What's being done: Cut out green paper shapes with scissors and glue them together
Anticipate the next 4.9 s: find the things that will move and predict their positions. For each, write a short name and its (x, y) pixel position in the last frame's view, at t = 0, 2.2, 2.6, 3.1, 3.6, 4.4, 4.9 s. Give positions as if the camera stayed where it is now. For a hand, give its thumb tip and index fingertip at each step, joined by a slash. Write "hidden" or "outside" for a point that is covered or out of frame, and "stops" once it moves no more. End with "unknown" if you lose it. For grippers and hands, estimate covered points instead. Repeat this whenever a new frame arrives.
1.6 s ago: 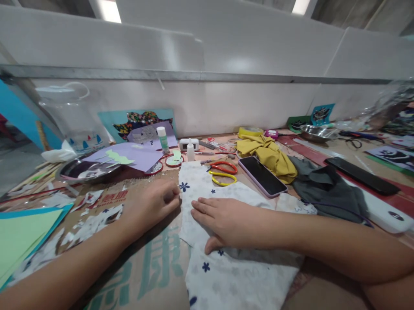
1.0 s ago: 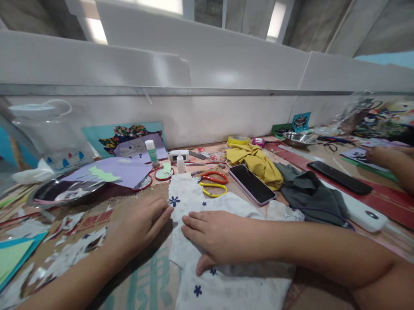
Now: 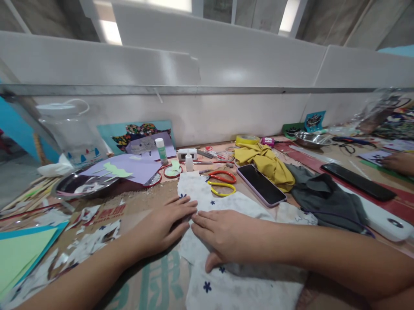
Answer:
left hand: (186, 222)/(197, 208) (190, 234)/(193, 201) (191, 235)/(193, 200) (188, 220)/(192, 200) (188, 223)/(192, 196) (188, 219)/(195, 203) (185, 215)/(190, 199)
right hand: (201, 274)/(192, 227) (287, 262)/(259, 275) (201, 263)/(188, 214) outside/(179, 277) (213, 307)/(185, 243) (213, 300)/(185, 241) (212, 294)/(185, 241)

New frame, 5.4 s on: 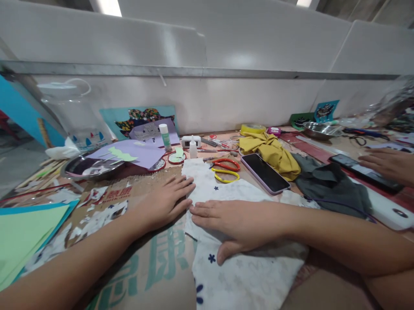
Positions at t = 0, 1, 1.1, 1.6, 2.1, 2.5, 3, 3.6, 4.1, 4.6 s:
white fabric with navy flowers: (245, 257) (245, 257) (245, 257) (245, 257) (245, 257) (245, 257) (245, 257) (246, 270) (237, 227) (237, 220)
left hand: (191, 201)/(197, 187) (190, 198)/(194, 188) (187, 193)/(189, 181) (188, 195)/(189, 180) (188, 195)/(190, 179) (188, 195)/(190, 180) (189, 199)/(197, 186) (191, 200)/(199, 188) (196, 211)/(200, 200) (202, 195)/(204, 205)
right hand: (216, 267)/(190, 220) (215, 268)/(191, 220) (216, 267)/(190, 220) (216, 267)/(191, 220) (216, 267)/(190, 220) (215, 268)/(191, 221) (216, 267)/(191, 220) (210, 284)/(200, 239) (215, 189)/(218, 191) (232, 222)/(231, 192)

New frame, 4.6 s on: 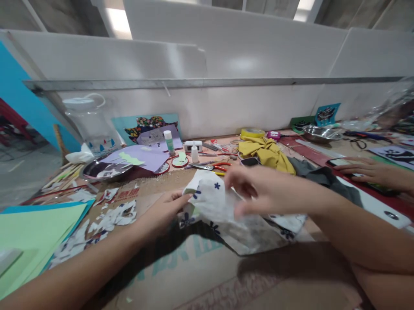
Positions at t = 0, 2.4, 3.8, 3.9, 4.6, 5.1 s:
white fabric with navy flowers: (230, 217) (186, 181) (160, 149) (160, 149) (160, 147) (158, 146)
red and yellow handled scissors: (217, 168) (215, 171) (188, 202) (189, 202) (191, 204) (195, 205)
green paper shape with fabric backing: hidden hidden (128, 143) (131, 143) (145, 148) (152, 151)
left hand: (200, 195)/(203, 205) (170, 163)/(168, 167) (137, 143)/(131, 143) unknown
right hand: (224, 218)/(225, 193) (220, 179)/(208, 165) (184, 205)/(173, 206) (184, 209)/(173, 207) (189, 196)/(175, 209) (191, 195)/(177, 209)

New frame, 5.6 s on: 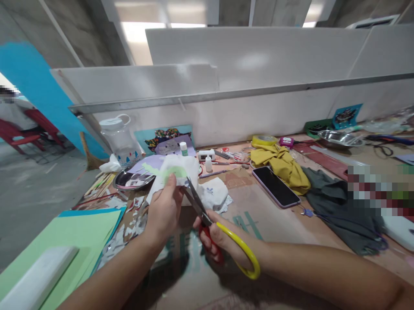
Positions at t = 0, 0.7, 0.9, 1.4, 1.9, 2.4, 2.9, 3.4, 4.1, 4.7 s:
white fabric with navy flowers: (183, 172) (179, 173) (180, 171) (187, 175) (190, 177) (193, 179) (193, 179) (196, 182) (195, 186) (179, 172)
red and yellow handled scissors: (211, 226) (214, 225) (213, 219) (213, 219) (215, 213) (219, 210) (219, 212) (218, 211) (218, 213) (217, 215)
green paper shape with fabric backing: (175, 173) (164, 162) (168, 163) (176, 168) (185, 173) (188, 175) (186, 174) (190, 177) (183, 176) (177, 177)
left hand: (177, 170)/(181, 175) (155, 158)/(167, 151) (161, 158)/(175, 155) (172, 162)/(186, 160) (182, 168)/(195, 172) (189, 171)/(202, 170) (188, 171)/(198, 168) (188, 175)/(196, 175) (188, 173)/(189, 176) (182, 178)/(179, 177)
right hand: (212, 226)/(197, 229) (217, 230)/(196, 226) (211, 214)/(199, 223) (212, 213)/(200, 224) (212, 208)/(202, 216) (217, 204)/(207, 212) (215, 210)/(207, 214) (220, 207)/(205, 214) (215, 214)/(205, 214) (220, 214)/(202, 217)

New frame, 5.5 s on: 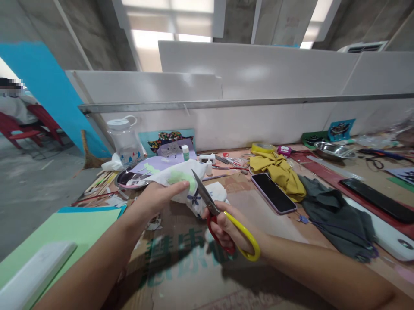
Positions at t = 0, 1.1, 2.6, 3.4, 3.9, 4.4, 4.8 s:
white fabric with navy flowers: hidden (192, 182) (194, 180) (193, 182) (196, 181) (197, 190) (202, 199)
red and yellow handled scissors: (218, 214) (216, 218) (216, 216) (216, 215) (217, 212) (222, 209) (233, 208)
green paper shape with fabric backing: hidden (184, 191) (189, 192) (194, 199) (188, 199) (182, 214) (182, 222)
right hand: (219, 216)/(206, 219) (217, 220)/(204, 223) (215, 222)/(204, 219) (216, 221)/(205, 218) (218, 216)/(205, 215) (224, 216)/(210, 216) (227, 221)/(219, 216)

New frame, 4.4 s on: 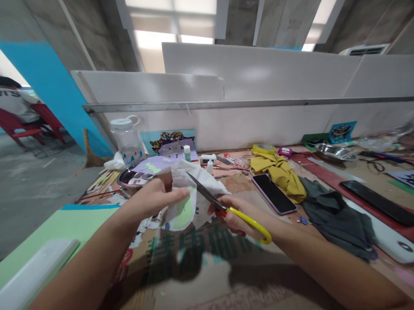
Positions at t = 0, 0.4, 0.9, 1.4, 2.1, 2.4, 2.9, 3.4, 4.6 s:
white fabric with navy flowers: (199, 189) (204, 198) (205, 202) (206, 201) (206, 200) (207, 200) (211, 212) (207, 210) (267, 168)
red and yellow handled scissors: (224, 208) (234, 207) (236, 207) (233, 211) (232, 213) (231, 213) (239, 195) stops
green paper shape with fabric backing: (184, 212) (184, 220) (181, 221) (183, 225) (183, 229) (184, 228) (177, 230) (174, 213) (196, 199)
left hand: (191, 191)/(195, 182) (191, 198)/(198, 191) (191, 202)/(195, 196) (193, 208)/(200, 198) (196, 211)/(202, 198) (197, 212)/(203, 198) (193, 215)/(205, 198) (186, 195)/(194, 180) (204, 183)/(204, 174)
right hand: (226, 214)/(211, 215) (228, 219)/(220, 215) (229, 225)/(225, 216) (229, 235)/(222, 219) (223, 233)/(219, 221) (224, 233)/(218, 221) (228, 208)/(223, 198) (229, 203)/(222, 189) (241, 203)/(233, 195)

